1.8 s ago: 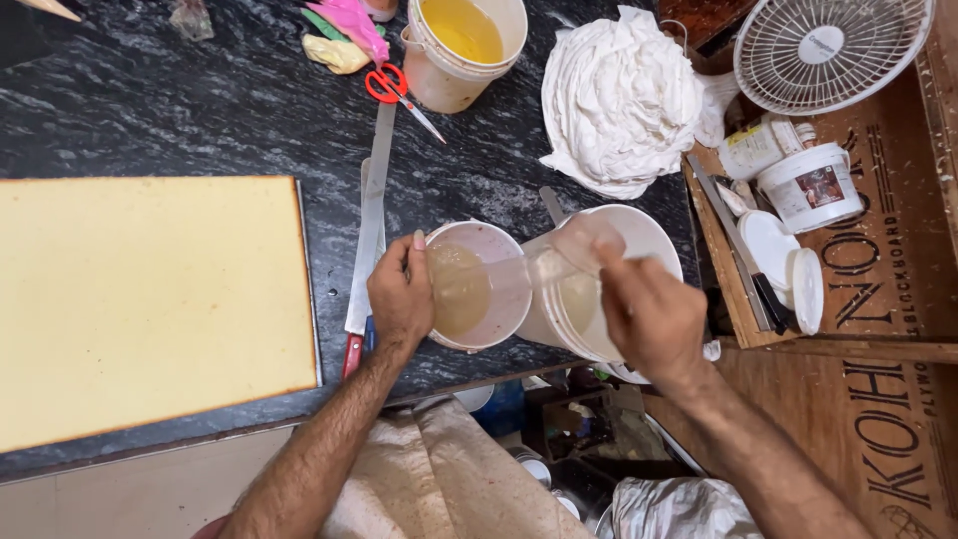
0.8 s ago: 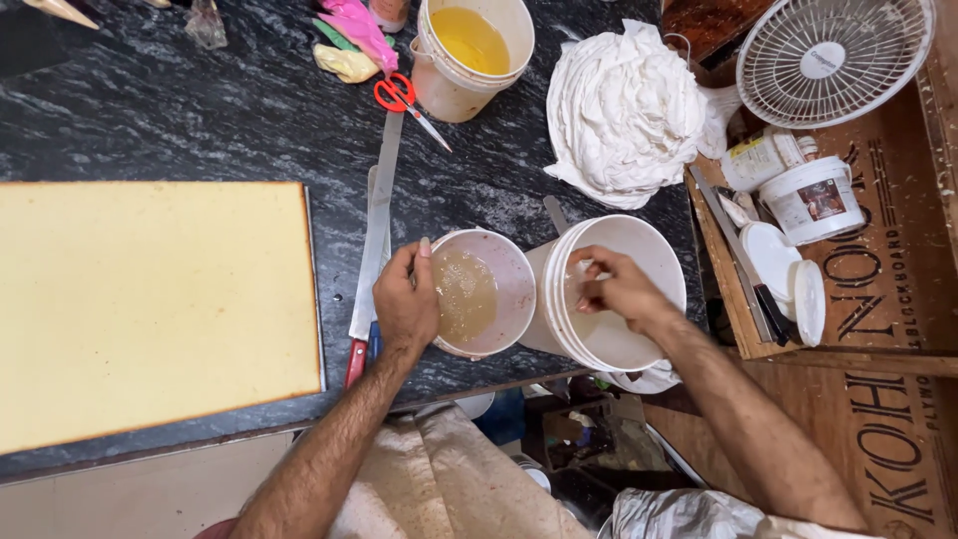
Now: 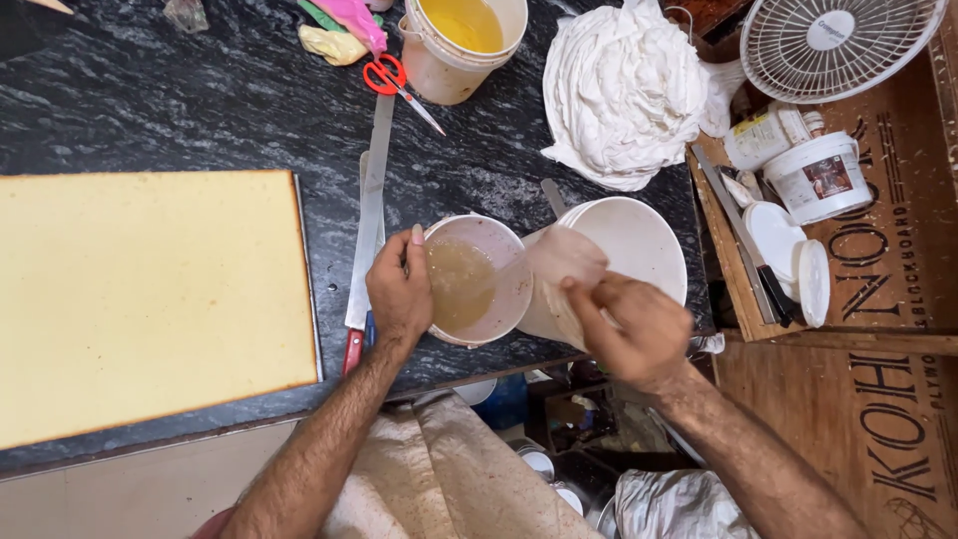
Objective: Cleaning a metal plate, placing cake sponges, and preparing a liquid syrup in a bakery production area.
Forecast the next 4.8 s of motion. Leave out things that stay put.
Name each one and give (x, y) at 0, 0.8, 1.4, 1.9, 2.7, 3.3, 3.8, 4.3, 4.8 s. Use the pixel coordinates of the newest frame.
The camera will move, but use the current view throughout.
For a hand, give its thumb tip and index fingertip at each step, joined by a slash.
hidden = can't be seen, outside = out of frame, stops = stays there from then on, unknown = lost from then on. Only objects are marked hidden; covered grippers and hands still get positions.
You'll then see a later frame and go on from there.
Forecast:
small clear plastic cup: (566, 260) (583, 260) (593, 260) (556, 253) (592, 256) (612, 257) (606, 227) (628, 251) (617, 270)
large white plastic bucket: (611, 273) (611, 273) (611, 273) (611, 273) (611, 273) (611, 273) (611, 273) (607, 282) (631, 331)
left hand: (417, 234)/(420, 235) (416, 234)/(418, 238) (418, 232)/(422, 235) (419, 232)/(421, 236) (421, 233)/(422, 233) (425, 231)/(426, 233) (464, 300)/(457, 307) (607, 341)/(544, 308) (593, 404)/(536, 334)
right hand: (577, 283)/(576, 272) (566, 286)/(549, 260) (623, 267)/(614, 232) (574, 279)/(572, 262) (557, 298)/(554, 287) (639, 266)/(629, 231) (633, 251)/(635, 221) (653, 261)/(660, 238) (575, 331)/(574, 316)

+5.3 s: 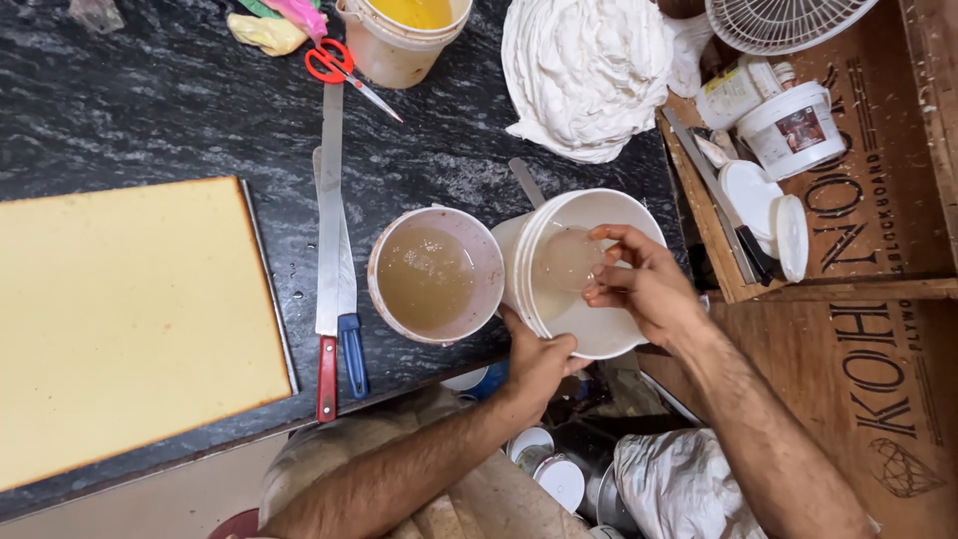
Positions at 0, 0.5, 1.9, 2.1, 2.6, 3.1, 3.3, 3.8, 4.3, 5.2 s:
small clear plastic cup: (572, 262) (558, 247) (563, 277) (568, 259) (559, 250) (592, 240) (582, 274) (581, 269) (579, 262) (524, 265)
large white plastic bucket: (584, 274) (577, 262) (590, 287) (584, 268) (577, 261) (580, 274) (585, 296) (592, 302) (578, 264) (586, 254)
left hand: (570, 344)/(510, 292) (574, 326)/(521, 284) (574, 360)/(507, 307) (570, 341)/(514, 292) (572, 331)/(526, 285) (569, 346)/(508, 292) (567, 369)/(502, 311) (570, 377)/(506, 316) (570, 336)/(513, 289) (561, 321)/(553, 291)
right hand: (597, 276)/(591, 239) (589, 261)/(588, 221) (562, 280)/(555, 249) (593, 272)/(586, 240) (588, 267)/(594, 231) (612, 265)/(620, 250) (603, 275)/(595, 259) (551, 286)/(545, 267) (607, 276)/(603, 242) (543, 293)/(556, 294)

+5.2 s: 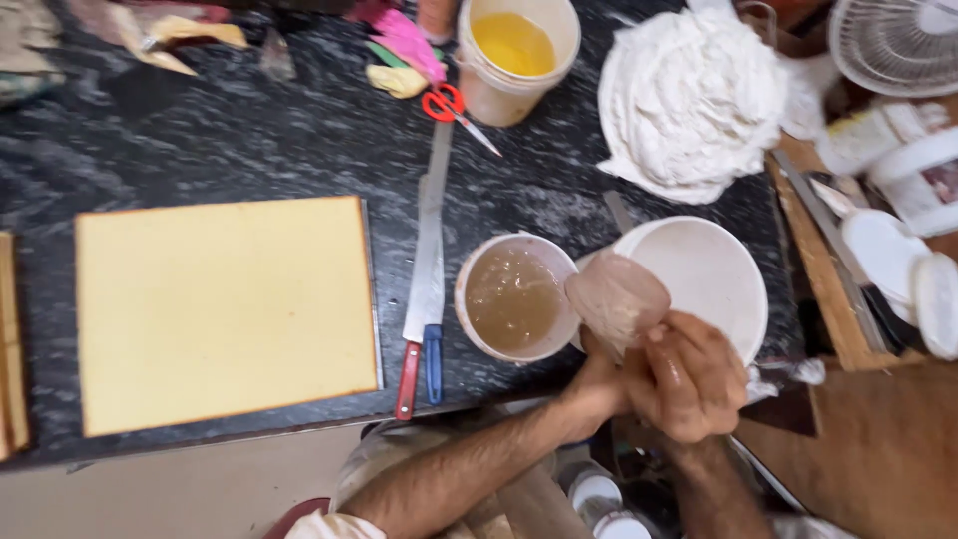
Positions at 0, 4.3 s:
left hand: (648, 361)/(642, 330) (534, 397)/(530, 379)
right hand: (632, 326)/(646, 328) outside

